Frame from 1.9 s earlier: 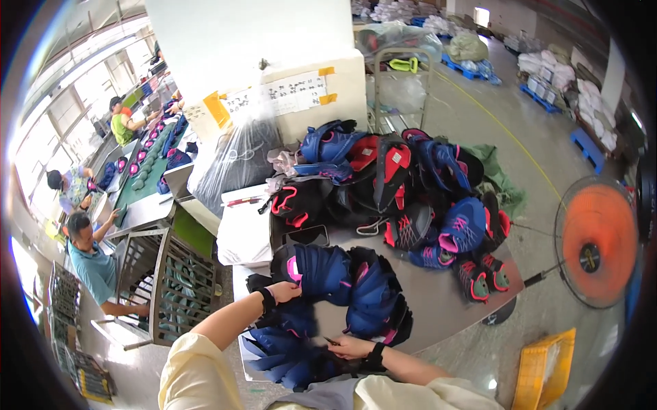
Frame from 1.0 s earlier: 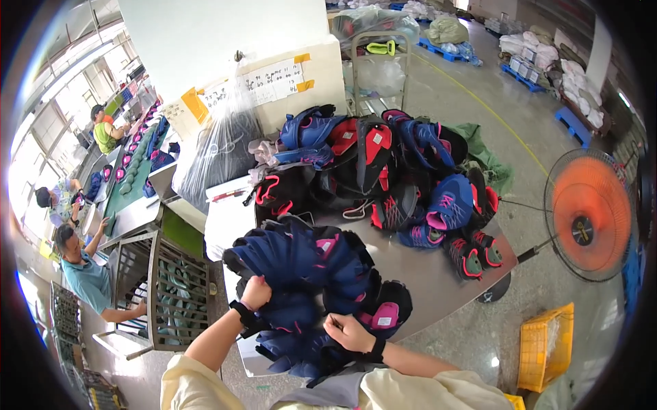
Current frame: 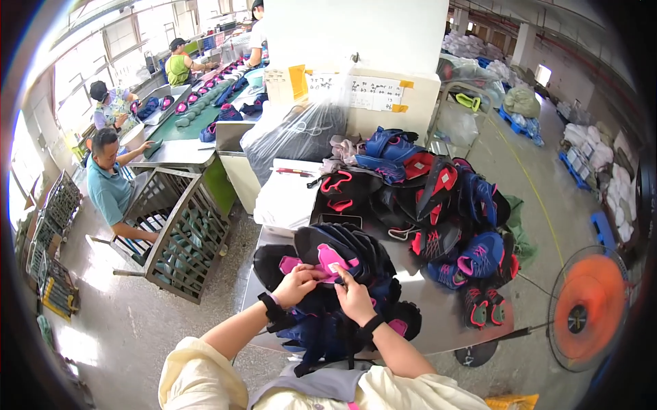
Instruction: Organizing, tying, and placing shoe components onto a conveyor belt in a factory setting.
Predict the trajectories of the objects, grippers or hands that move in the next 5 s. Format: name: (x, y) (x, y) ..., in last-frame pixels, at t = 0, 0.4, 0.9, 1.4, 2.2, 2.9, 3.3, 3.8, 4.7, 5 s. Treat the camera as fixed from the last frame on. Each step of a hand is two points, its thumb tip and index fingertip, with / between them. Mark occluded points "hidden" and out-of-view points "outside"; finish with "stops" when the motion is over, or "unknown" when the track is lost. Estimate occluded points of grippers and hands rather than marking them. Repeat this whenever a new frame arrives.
strung bundle of navy shoe uppers: (339, 282) (337, 288) (336, 287) (330, 283) (341, 280) (354, 289) (343, 314) (315, 316) (191, 382) (142, 362)
white tying string: hidden hidden (321, 292) (289, 276) (335, 256) (316, 299) (237, 290) (207, 316) (153, 359) (140, 369)
black thread snips: (340, 279) hidden hidden hidden hidden hidden hidden (375, 261) (170, 375) (129, 366)
left hand: (315, 284)/(318, 285) (311, 284)/(308, 286) (314, 302)/(311, 310) (267, 285)/(275, 292) (344, 269)/(344, 273) (322, 311)/(333, 312) (293, 322)/(303, 319) (249, 316)/(262, 315) (196, 389)/(206, 390) (164, 378)/(169, 379)
right hand: (337, 286)/(338, 266) (347, 280)/(348, 268) (353, 278)/(358, 271) (353, 270)/(356, 257) (349, 280)/(346, 265) (359, 265)/(361, 256) (354, 264)/(352, 256) (366, 276)/(362, 273) (169, 388)/(168, 386) (127, 376)/(128, 375)

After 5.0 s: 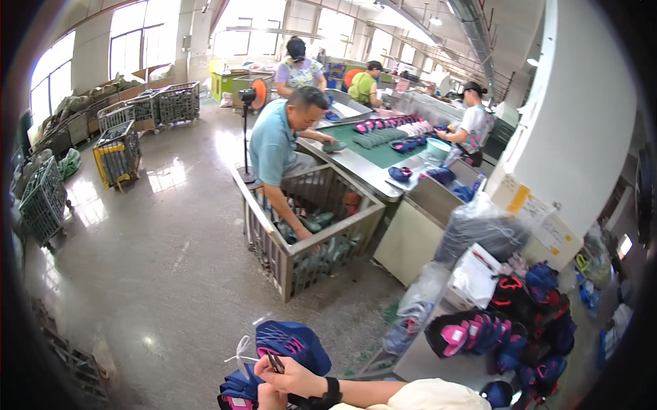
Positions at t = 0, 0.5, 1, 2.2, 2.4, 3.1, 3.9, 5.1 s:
strung bundle of navy shoe uppers: (279, 359) (204, 302) (146, 226) (178, 144) (186, 141) (214, 118) (262, 101) (335, 118)
white tying string: (242, 354) (170, 285) (124, 208) (149, 140) (168, 141) (201, 118) (252, 96) (332, 103)
black thread snips: (275, 364) (176, 264) (169, 195) (196, 116) (198, 113) (224, 98) hidden hidden
left hand: (283, 381)/(286, 383) (174, 296)/(182, 302) (135, 209)/(140, 214) (148, 143)/(150, 146) (160, 142)/(160, 146) (200, 120)/(199, 122) (249, 100)/(250, 101) (336, 101)/(336, 103)
right hand: (261, 373)/(258, 371) (169, 263)/(167, 267) (164, 198)/(161, 201) (195, 116)/(193, 120) (196, 112)/(195, 116) (222, 97)/(221, 99) (270, 88)/(268, 89) (319, 106)/(318, 107)

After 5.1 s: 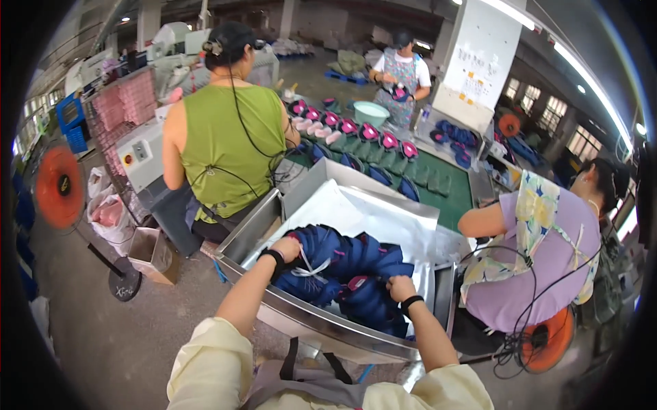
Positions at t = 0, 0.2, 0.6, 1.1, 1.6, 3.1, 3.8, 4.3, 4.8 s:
white tying string: (308, 266) (308, 251) (270, 312) outside hidden (558, 383) (576, 311) (573, 272) hidden
black thread snips: hidden hidden hidden outside hidden (563, 383) hidden hidden hidden
left hand: (300, 250)/(296, 253) (291, 241)/(287, 241) (253, 336)/(259, 338) (356, 373)/(350, 384) outside (556, 387)/(552, 392) (575, 316)/(574, 320) (572, 276)/(571, 280) (568, 248)/(566, 253)
right hand: (388, 285)/(391, 285) (386, 283)/(385, 286) (285, 306)/(280, 300) outside unknown

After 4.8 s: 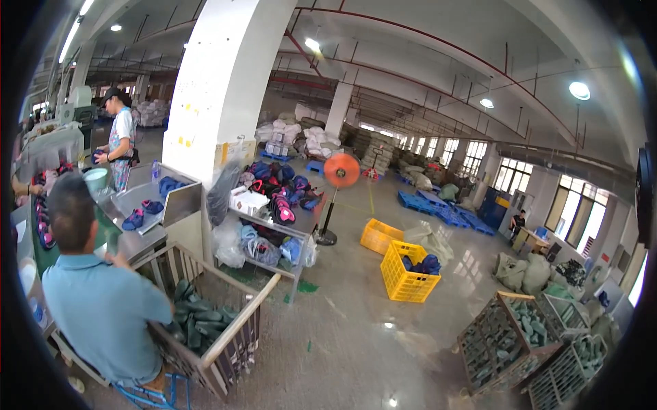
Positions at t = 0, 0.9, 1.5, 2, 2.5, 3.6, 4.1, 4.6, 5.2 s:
nested stack of navy shoe uppers: (280, 207) (280, 207) (280, 207) (280, 207) (280, 207) (280, 207) (281, 204) (276, 218) (289, 221)
white tying string: hidden hidden (310, 240) (304, 220) (295, 227) hidden (299, 227) (297, 228) (293, 228)
black thread snips: hidden (334, 280) (320, 239) hidden hidden (297, 203) (292, 193) hidden hidden
navy shoe upper with pink tongue: hidden (309, 203) (309, 203) (309, 203) (308, 205) (295, 208) (283, 211) hidden hidden
left hand: outside (329, 273)/(331, 279) (304, 234)/(303, 241) (295, 214)/(297, 216) (287, 222)/(285, 222) (286, 219)/(284, 218) (276, 219)/(270, 214) (287, 216)/(277, 223) (289, 221)/(277, 222)
right hand: outside (329, 281)/(327, 284) (316, 240)/(318, 241) (318, 221)/(319, 221) (314, 211)/(314, 214) (295, 205)/(294, 206) (289, 193)/(291, 193) (283, 200)/(278, 199) (305, 208)/(303, 211)

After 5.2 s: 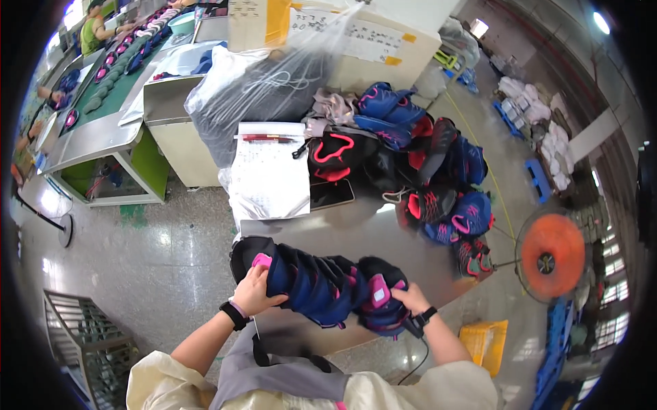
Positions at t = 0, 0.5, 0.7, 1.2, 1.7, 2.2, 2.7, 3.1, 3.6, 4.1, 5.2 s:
nested stack of navy shoe uppers: (318, 285) (304, 301) (298, 301) (238, 290) (124, 108) (141, 44) (183, 41) (204, 55) (211, 58) (190, 64) hidden
white tying string: (256, 326) hidden hidden hidden hidden hidden (143, 43) (178, 52) (192, 59) (169, 60) hidden
left hand: (285, 299)/(269, 272) (277, 313)/(270, 295) (277, 310)/(273, 298) (196, 287)/(202, 274) (100, 125)/(99, 117) (122, 56)/(120, 50) (163, 40)/(162, 35) (194, 45)/(196, 43) (210, 47)/(210, 43) (188, 53)/(189, 54) (231, 271)/(260, 269)
right hand: (391, 291)/(390, 286) (367, 326)/(359, 301) (361, 331)/(352, 307) (289, 363)/(299, 341) (157, 142)/(174, 114) (169, 61)/(183, 49) (192, 61)/(202, 59) (210, 61)/(218, 65) (213, 57)/(218, 65) (188, 69)/(199, 73) (187, 363)/(191, 364)

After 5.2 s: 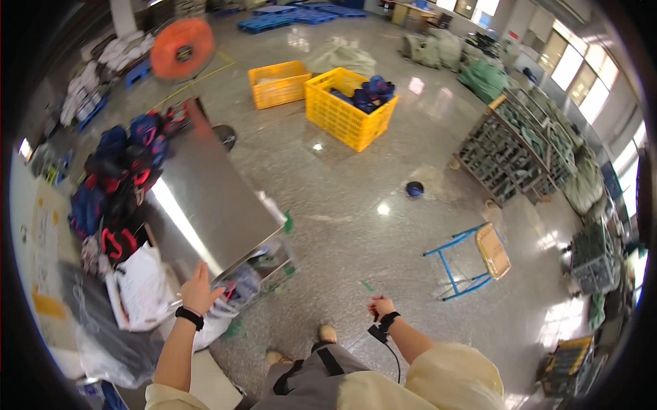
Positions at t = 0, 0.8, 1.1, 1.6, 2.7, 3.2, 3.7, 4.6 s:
navy shoe upper with pink tongue: (415, 190) (415, 190) (415, 190) (415, 190) hidden (342, 325) (263, 352) hidden
left hand: (220, 290)/(203, 265) (213, 282)/(224, 283) (297, 270)/(289, 278) (363, 250)/(356, 260) (390, 267)/(382, 277) (359, 302)/(353, 301) (295, 346)/(287, 349) outside
right hand: (373, 302)/(372, 298) (406, 222)/(406, 225) (428, 202)/(427, 206) (424, 203)/(423, 206) (315, 198)/(316, 200) (355, 292)/(359, 293) (266, 336)/(268, 322) unknown

